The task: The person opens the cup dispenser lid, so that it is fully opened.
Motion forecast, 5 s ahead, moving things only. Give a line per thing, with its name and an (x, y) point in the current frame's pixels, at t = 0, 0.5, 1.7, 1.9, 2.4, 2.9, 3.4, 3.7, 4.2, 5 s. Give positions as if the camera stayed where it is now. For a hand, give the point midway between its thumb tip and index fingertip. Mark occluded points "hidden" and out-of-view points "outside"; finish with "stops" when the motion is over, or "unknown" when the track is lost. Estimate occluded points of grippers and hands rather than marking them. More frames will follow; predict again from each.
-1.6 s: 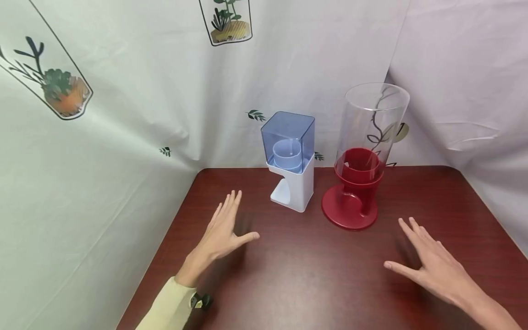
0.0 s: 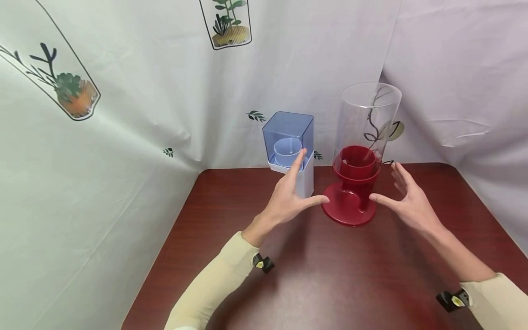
clear cylindrical dispenser lid: (365, 129) (365, 129) (365, 130) (365, 130) (364, 135) (366, 140) (363, 147) (358, 152) (340, 161) (333, 170)
red cup dispenser base: (353, 186) (353, 186) (353, 187) (353, 187) (352, 192) (353, 197) (348, 205) (343, 210) (332, 218) (328, 228)
left hand: (314, 173) (332, 162) (349, 147) (350, 147) (352, 153) (352, 159) (347, 166) (341, 171) (327, 180) (319, 191)
right hand: (385, 177) (374, 170) (363, 165) (362, 165) (362, 171) (365, 177) (365, 185) (358, 191) (348, 198) (339, 209)

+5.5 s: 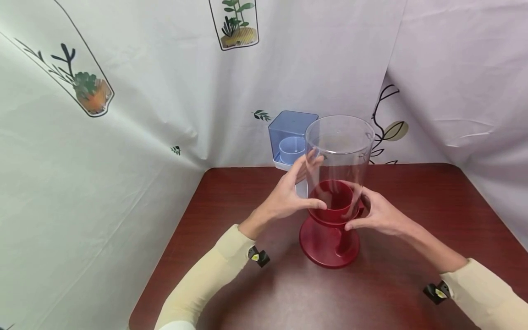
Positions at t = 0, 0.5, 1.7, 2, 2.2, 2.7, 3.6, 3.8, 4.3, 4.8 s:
clear cylindrical dispenser lid: (337, 167) (337, 167) (338, 166) (339, 168) (339, 168) (337, 167) (339, 167) (338, 167) (336, 165) (332, 152)
left hand: (319, 177) (324, 146) (350, 130) (351, 136) (350, 137) (348, 129) (350, 131) (350, 130) (348, 126) (342, 111)

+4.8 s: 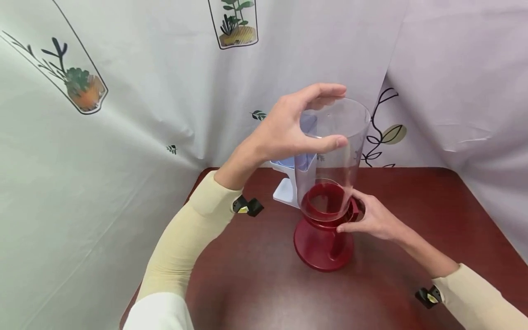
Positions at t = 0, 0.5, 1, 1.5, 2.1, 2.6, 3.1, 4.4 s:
clear cylindrical dispenser lid: (332, 156) (317, 156) (296, 164) (283, 172) (271, 191) (264, 198) (249, 197) (232, 191)
red cup dispenser base: (327, 227) (326, 228) (326, 228) (330, 224) (339, 214) (345, 211) (351, 205) (358, 190)
left hand: (343, 114) (330, 110) (307, 119) (288, 131) (274, 162) (266, 174) (247, 173) (223, 168)
right hand: (335, 208) (335, 209) (334, 210) (339, 205) (350, 196) (357, 192) (365, 186) (373, 170)

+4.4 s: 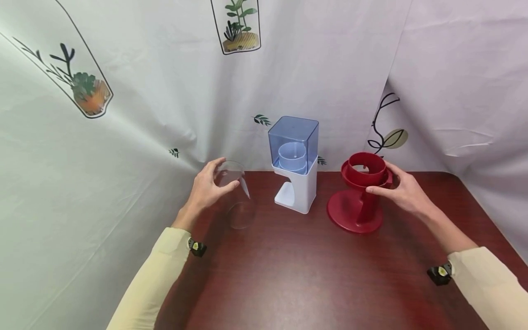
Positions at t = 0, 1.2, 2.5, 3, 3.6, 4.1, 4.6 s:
clear cylindrical dispenser lid: (234, 194) (229, 185) stops
left hand: (226, 171) (219, 163) (215, 143) (222, 116) (253, 106) (280, 113) (287, 120)
right hand: (375, 174) (375, 166) (382, 151) (383, 134) (347, 131) (317, 145) (306, 154)

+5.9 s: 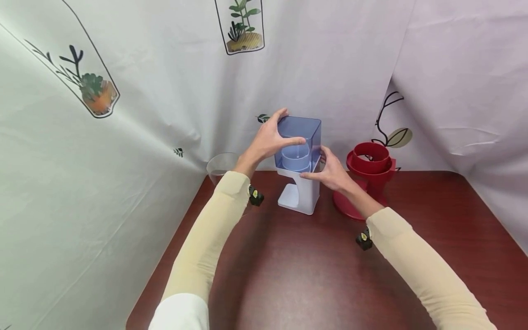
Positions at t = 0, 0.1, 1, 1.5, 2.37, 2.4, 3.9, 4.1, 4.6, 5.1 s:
translucent blue square dispenser lid: (297, 144) (297, 144) (308, 163) (315, 183) (323, 204) stops
white cup dispenser base: (299, 187) (299, 188) (306, 212) (313, 233) (318, 255) stops
left hand: (292, 122) (292, 121) (304, 138) (311, 160) (318, 185) (319, 186) (329, 194) stops
right hand: (307, 159) (308, 159) (319, 181) (327, 201) (333, 223) stops

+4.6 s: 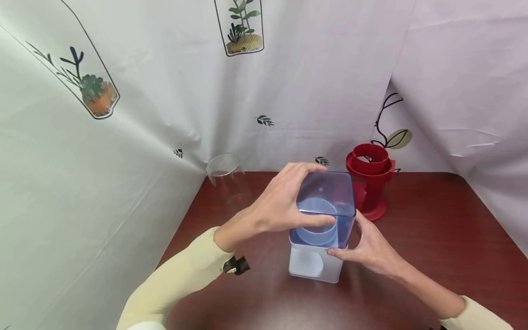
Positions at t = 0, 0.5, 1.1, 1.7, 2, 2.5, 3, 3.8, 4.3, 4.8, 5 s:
left hand: (328, 196) (326, 194) (324, 194) (325, 199) (323, 193) (322, 198) (316, 194) (314, 199) (313, 199) stops

